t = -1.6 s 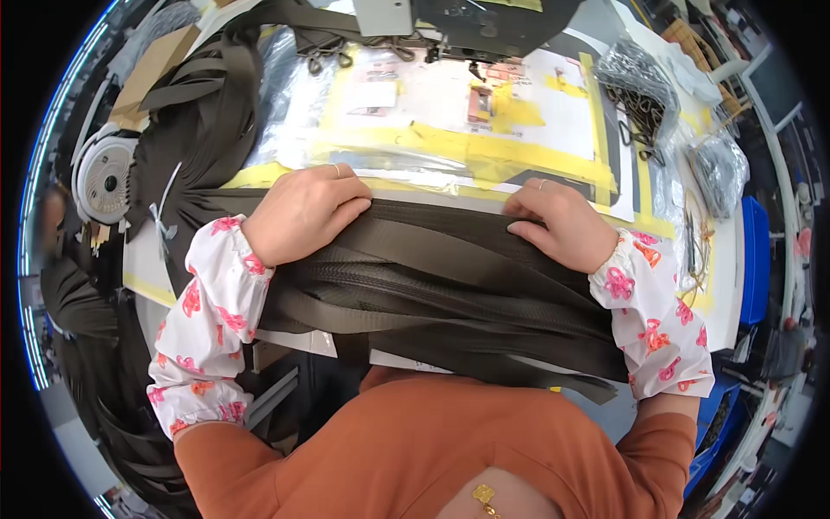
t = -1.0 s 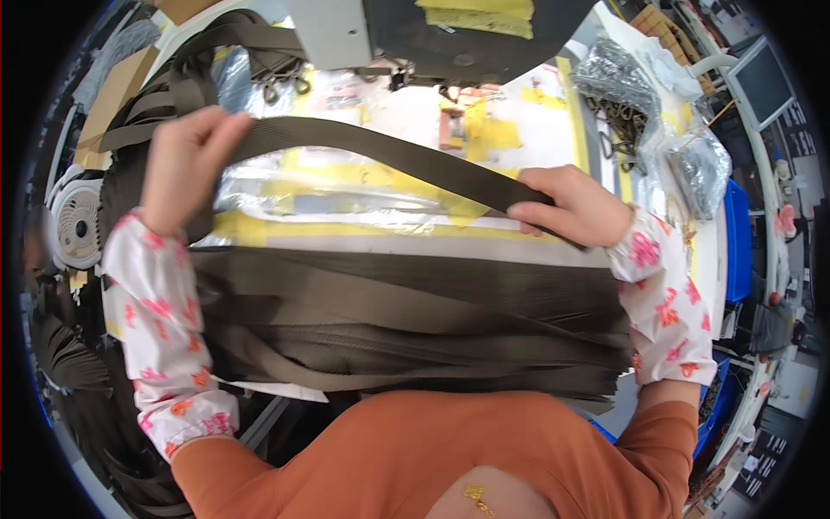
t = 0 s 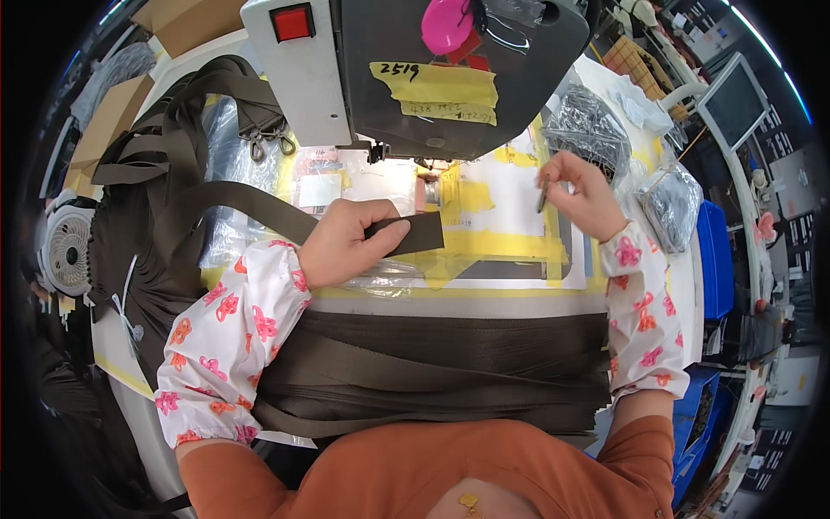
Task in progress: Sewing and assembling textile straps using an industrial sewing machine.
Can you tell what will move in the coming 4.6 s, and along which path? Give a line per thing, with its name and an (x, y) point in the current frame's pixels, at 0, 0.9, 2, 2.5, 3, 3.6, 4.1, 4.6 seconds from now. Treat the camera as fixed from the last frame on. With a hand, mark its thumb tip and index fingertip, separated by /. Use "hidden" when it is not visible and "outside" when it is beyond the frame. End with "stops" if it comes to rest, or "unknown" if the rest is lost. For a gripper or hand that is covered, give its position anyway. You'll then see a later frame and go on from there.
dark olive webbing strap: (246, 199) (262, 191) (272, 203) (271, 206) (274, 202) (275, 211) (279, 208) (307, 176)
metal snap hook: (542, 197) (441, 234) (458, 260) (452, 261) hidden hidden (448, 253) (486, 232)
left hand: (404, 232)/(393, 238) (434, 254)/(417, 253) (421, 213)/(419, 210) (413, 250)/(432, 214) (424, 228)/(423, 216) (422, 238)/(435, 216) (433, 222)/(424, 236) (445, 268)/(454, 254)
right hand: (544, 189)/(550, 184) (440, 239)/(445, 224) (450, 214)/(434, 240) (448, 212)/(432, 240) (445, 214)/(435, 243) (450, 207)/(437, 235) (450, 214)/(446, 233) (470, 182)/(446, 193)

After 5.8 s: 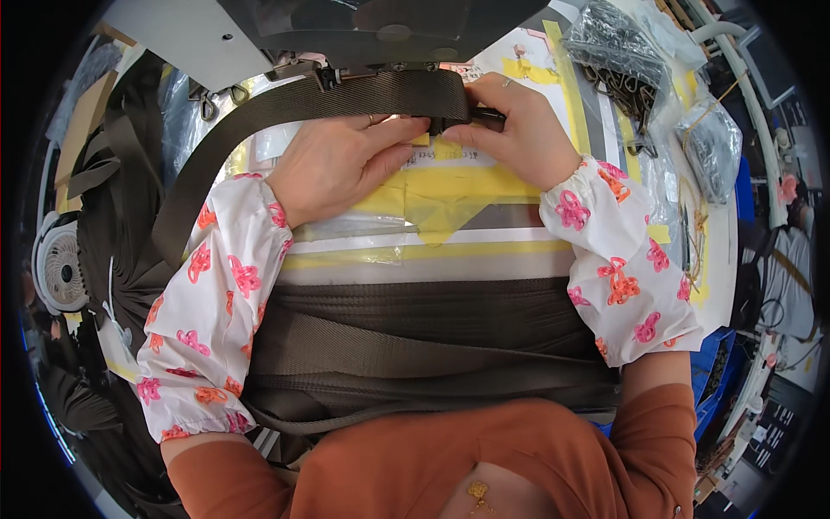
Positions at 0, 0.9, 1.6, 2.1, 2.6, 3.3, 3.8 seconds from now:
dark olive webbing strap: (272, 108) (247, 104) (227, 118) (218, 117) (221, 116) (203, 105) (211, 114)
left hand: (402, 152)/(412, 128) (381, 150)/(407, 124) (392, 139)/(410, 125) (379, 132)/(401, 116) (382, 130)/(401, 116) (381, 103)/(399, 89) (374, 134)/(398, 116)
right hand: (454, 129)/(458, 98) (453, 140)/(437, 123) (457, 148)/(448, 133) (457, 138)/(451, 130) (460, 135)/(451, 127) (463, 111)/(445, 102) (455, 137)/(440, 117)

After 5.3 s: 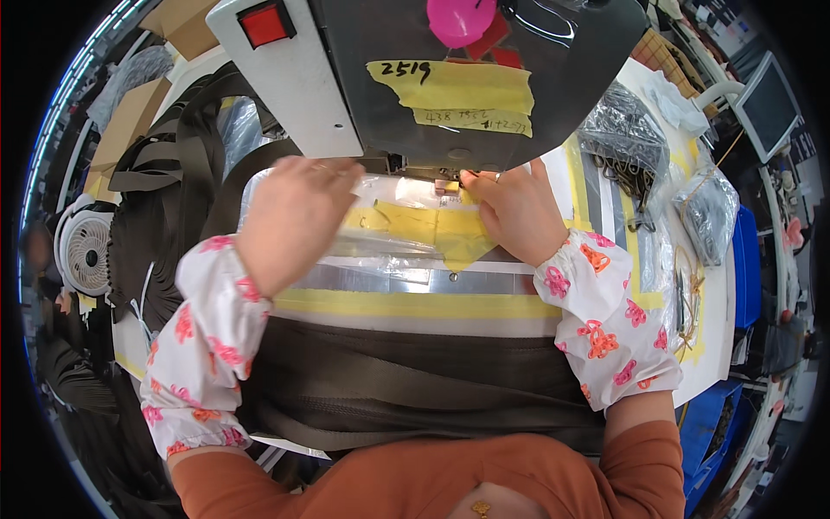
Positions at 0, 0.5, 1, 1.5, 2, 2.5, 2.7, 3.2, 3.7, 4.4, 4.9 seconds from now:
dark olive webbing strap: (249, 169) (246, 93) (305, 200) (305, 201) (305, 201) (305, 199) (302, 193) (280, 185) (243, 154) (244, 133) (248, 133)
metal snap hook: (471, 175) (469, 191) (336, 234) (369, 248) (369, 248) (376, 232) (377, 228) (363, 223) hidden hidden hidden
bunch of olive straps with hooks: (270, 123) (270, 123) (299, 141) (331, 160) (281, 134) (280, 133) (289, 138) (243, 106) (227, 120) hidden hidden
metal thread snips: (678, 304) (678, 304) (678, 304) (684, 290) (554, 285) (336, 185) (348, 220) (350, 247) (358, 257) (672, 295) (674, 304)
left hand: (340, 194)/(351, 165) (231, 142)/(230, 140) (330, 142)/(341, 137) (340, 157)/(349, 148) (305, 143)/(308, 123) (308, 141)/(309, 126) (306, 140)/(307, 116) (232, 113)/(243, 98) (321, 198)/(338, 172) (348, 144)/(343, 137) (360, 326)/(360, 316)
right hand: (485, 199)/(468, 183) (470, 222)/(472, 209) (374, 275)/(369, 261) (681, 303)/(688, 289) (574, 294)/(570, 261) (355, 201)/(355, 178) (362, 237)/(362, 205) (373, 255)/(361, 219) (365, 252)/(347, 230) (669, 292)/(679, 280) (511, 337)/(512, 318)

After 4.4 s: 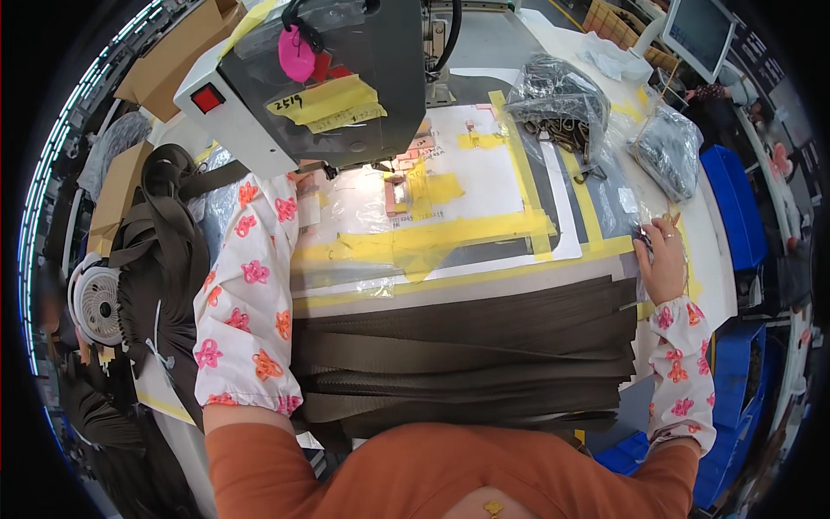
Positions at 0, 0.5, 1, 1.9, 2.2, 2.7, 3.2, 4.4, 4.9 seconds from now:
dark olive webbing strap: hidden (392, 315) (304, 221) (240, 254) (247, 252) (247, 250) (259, 240) (263, 255) (256, 222)
metal snap hook: hidden hidden hidden (579, 178) (449, 210) (415, 250) (428, 255) (427, 257) (431, 241)
left hand: (307, 171)/(303, 166) (330, 319)/(331, 312) (213, 214)/(205, 218) (389, 244)/(381, 251) (394, 220)/(389, 228) (393, 241)/(395, 228) (409, 243)/(411, 209) (403, 228)/(403, 243) (416, 222)/(416, 232)
right hand: (641, 237)/(648, 222) (473, 308)/(468, 289) (454, 257)/(473, 261) (587, 182)/(590, 173) (443, 214)/(449, 200) (404, 254)/(413, 235) (413, 213)/(415, 236) (417, 222)/(422, 235) (561, 271)/(527, 196)

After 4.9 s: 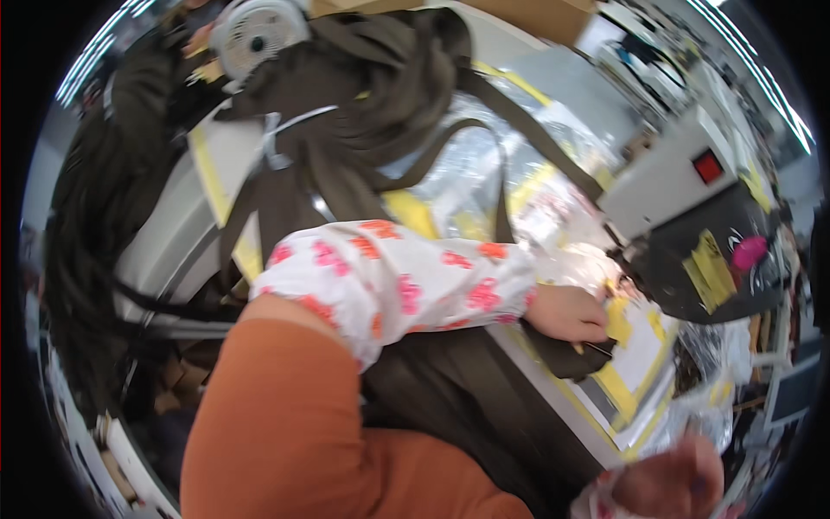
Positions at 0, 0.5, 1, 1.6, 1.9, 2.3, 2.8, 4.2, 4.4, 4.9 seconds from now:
dark olive webbing strap: (501, 182) (502, 184) (502, 191) (502, 219) (506, 216) (564, 229) (564, 223) (548, 215) (548, 211) (527, 189)
metal snap hook: (590, 357) (584, 365) (586, 368) (589, 349) (588, 353) (617, 373) (600, 366) hidden hidden hidden
left hand: (601, 339)/(585, 337) (600, 342)/(577, 340) (601, 340)/(586, 339) (597, 324)/(582, 327) (594, 323)/(581, 329) (585, 373)/(602, 365) (591, 324)/(606, 316) (580, 313)/(592, 310) (567, 325)/(586, 320) (576, 290)/(593, 296)

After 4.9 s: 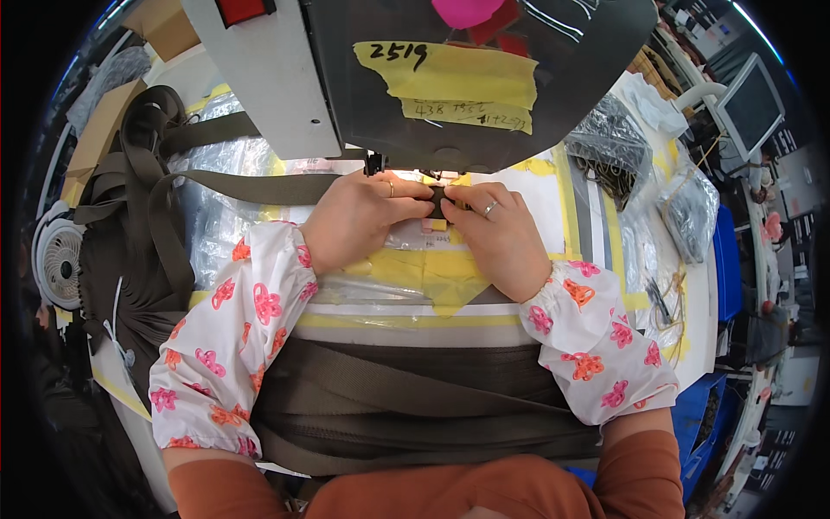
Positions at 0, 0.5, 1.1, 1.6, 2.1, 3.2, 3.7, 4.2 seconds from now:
dark olive webbing strap: (266, 188) (273, 186) (260, 184) (258, 178) (268, 161) (265, 187) (252, 168) (232, 159)
left hand: (402, 217)/(426, 206) (418, 220)/(434, 207) (407, 213)/(424, 202) (404, 207)/(417, 197) (415, 194)/(420, 180) (413, 230)/(416, 218) (404, 201)/(406, 197) (356, 193)/(363, 187)
right hand: (465, 228)/(451, 205) (470, 227)/(454, 210) (468, 224)/(459, 216) (468, 216)/(458, 212) (474, 206)/(453, 190) (463, 236)/(453, 217) (466, 217)/(451, 196) (463, 205)/(448, 192)

